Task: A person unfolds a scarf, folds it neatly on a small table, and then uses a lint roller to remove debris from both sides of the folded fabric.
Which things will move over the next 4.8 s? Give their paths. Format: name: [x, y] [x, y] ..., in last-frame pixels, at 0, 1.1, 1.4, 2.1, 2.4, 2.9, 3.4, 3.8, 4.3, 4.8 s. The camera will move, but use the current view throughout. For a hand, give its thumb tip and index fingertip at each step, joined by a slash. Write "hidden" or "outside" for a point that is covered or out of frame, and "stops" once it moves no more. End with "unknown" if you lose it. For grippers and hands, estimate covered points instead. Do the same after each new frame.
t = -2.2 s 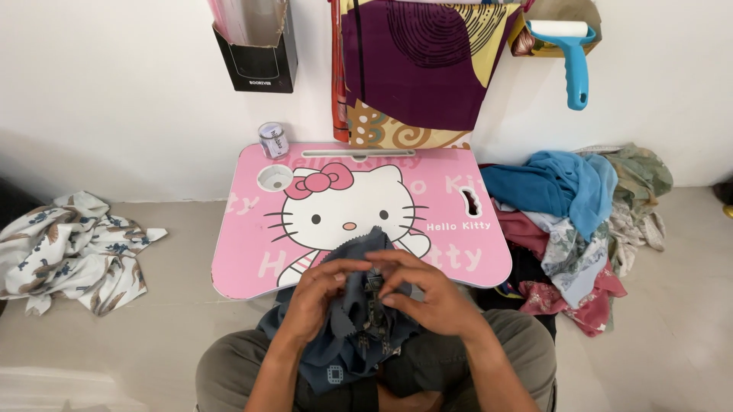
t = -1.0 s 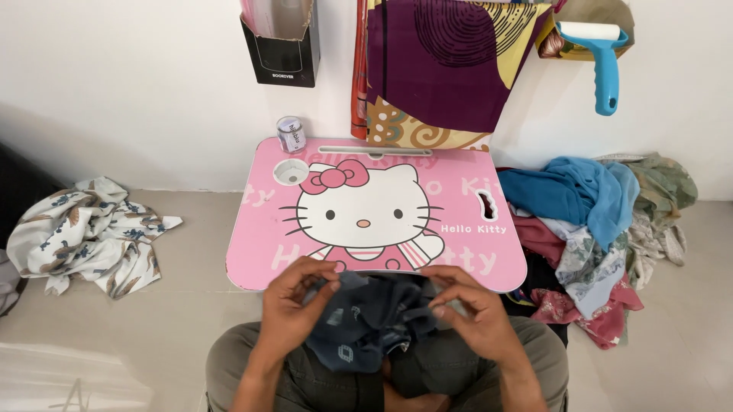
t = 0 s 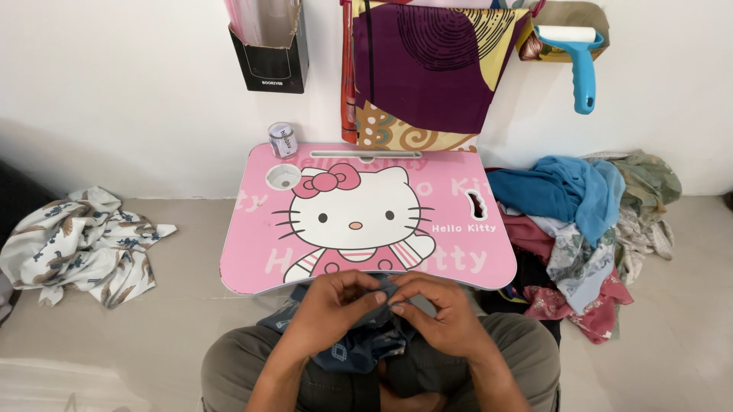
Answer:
dark gray patterned scarf: [369, 332] [398, 340] [399, 347] [403, 357] [403, 364] [411, 366] [408, 362] [406, 364] [405, 363] [414, 364]
left hand: [380, 300]/[382, 292] [397, 267]/[398, 256] [392, 283]/[392, 270] [399, 296]/[396, 279] [398, 293]/[398, 284] [412, 304]/[409, 292] [400, 306]/[409, 294] [414, 301]/[416, 283] [434, 301]/[434, 294] [446, 316]/[450, 313]
right hand: [396, 311]/[394, 306] [411, 273]/[411, 271] [405, 278]/[404, 275] [404, 284]/[405, 278] [407, 284]/[414, 276] [410, 294]/[411, 288] [411, 304]/[412, 292] [423, 304]/[424, 296] [449, 307]/[450, 299] [474, 297]/[475, 291]

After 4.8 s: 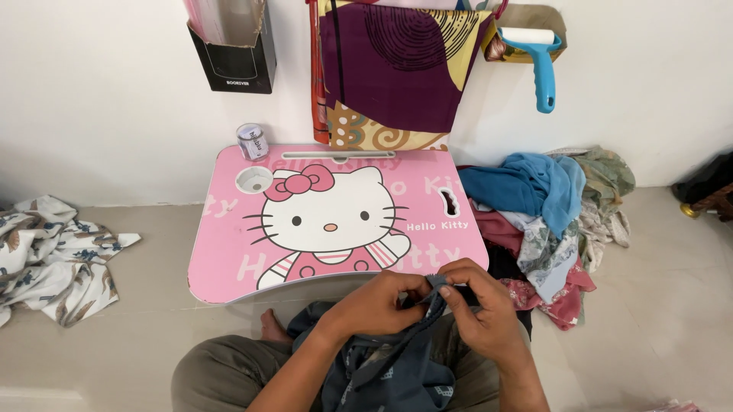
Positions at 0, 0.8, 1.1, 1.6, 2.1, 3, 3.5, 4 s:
dark gray patterned scarf: [387, 360] [401, 313] [417, 286] [395, 279] [340, 255] [369, 280] [366, 267] [366, 272]
left hand: [418, 311]/[422, 308] [249, 288]/[272, 263] [294, 357]/[289, 357] [220, 305]/[224, 281] [135, 279]/[131, 267] [172, 297]/[173, 289] [166, 276]/[158, 268] [157, 282]/[150, 276]
right hand: [444, 292]/[445, 286] [592, 224]/[589, 214] [592, 128]/[580, 119] [608, 163]/[601, 154] [563, 139]/[562, 138] [588, 167]/[591, 165] [605, 136]/[604, 133] [593, 152]/[595, 151]

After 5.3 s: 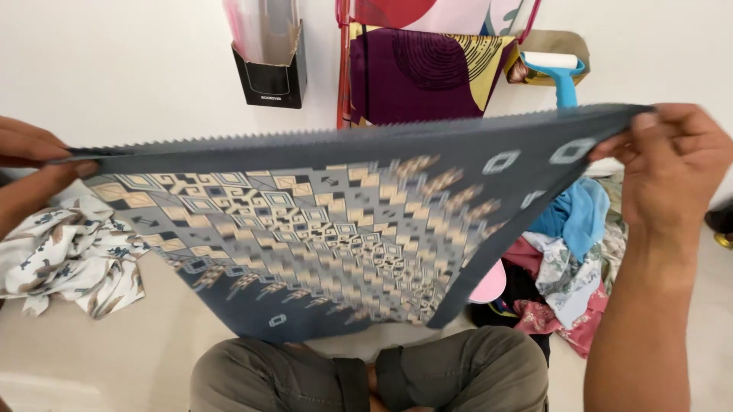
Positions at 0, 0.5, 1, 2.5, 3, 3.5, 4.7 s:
dark gray patterned scarf: [344, 223] [351, 226] [356, 248] [346, 206] [345, 206] [338, 210] [348, 196]
right hand: [646, 118]/[656, 112] [710, 130]/[724, 137] [714, 156]/[713, 143] [729, 124]/[710, 104] unknown

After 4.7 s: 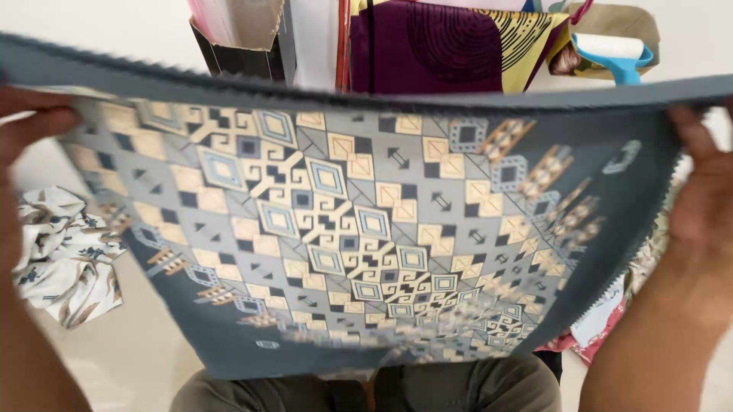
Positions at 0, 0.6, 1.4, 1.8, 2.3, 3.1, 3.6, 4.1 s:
dark gray patterned scarf: [349, 229] [361, 176] [367, 245] [367, 253] [366, 254] [362, 287] [367, 265] [354, 255]
left hand: [9, 116]/[69, 119] [157, 55]/[186, 73] [218, 282]/[222, 271] [225, 309]/[226, 297] [270, 345]/[260, 286] [191, 343]/[203, 320] [191, 186]/[195, 168] [247, 236]/[225, 216]
right hand: outside [580, 85]/[586, 84] [528, 269]/[526, 264] [522, 289]/[520, 285] [488, 318]/[496, 269] [531, 324]/[523, 303] [512, 189]/[515, 173] [443, 238]/[443, 209]

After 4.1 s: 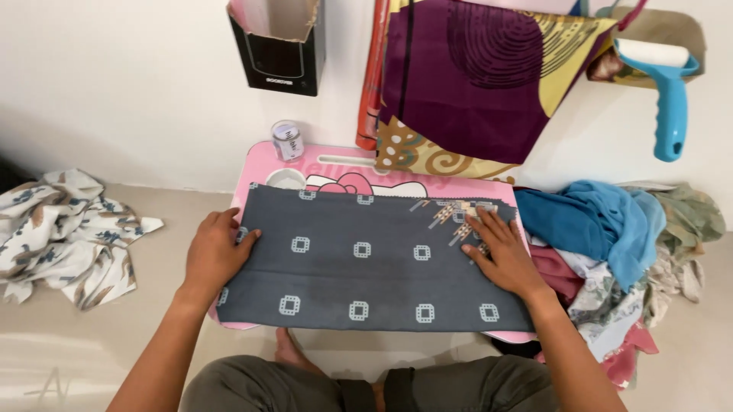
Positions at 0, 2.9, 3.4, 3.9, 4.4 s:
blue lint roller: [664, 86] outside [515, 292] [480, 232] [428, 203]
right hand: [465, 249]/[466, 218] outside [528, 333]/[537, 298] [492, 265]/[501, 232] [439, 226]/[440, 202]

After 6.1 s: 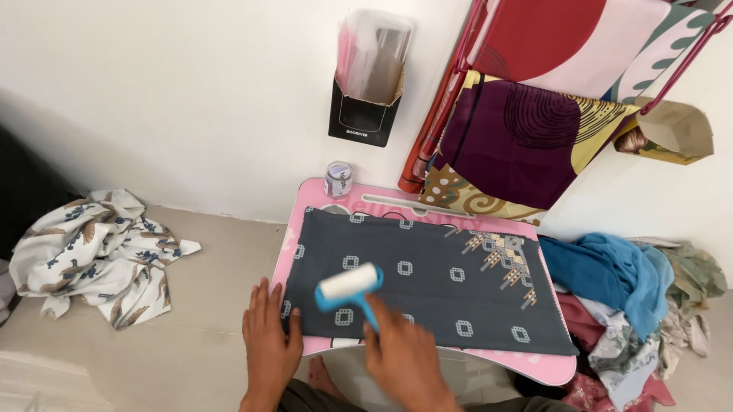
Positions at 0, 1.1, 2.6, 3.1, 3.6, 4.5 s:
blue lint roller: [354, 295] [423, 304] [518, 288] [349, 248] [506, 273] [524, 246]
left hand: [297, 315]/[280, 286] [280, 321]/[270, 294] [341, 307]/[325, 269] [339, 305]/[311, 273] stops
right hand: [371, 333]/[371, 295] [459, 312]/[441, 290] [559, 307]/[543, 280] [384, 254]/[371, 235] [545, 288]/[532, 265] [532, 265]/[537, 246]

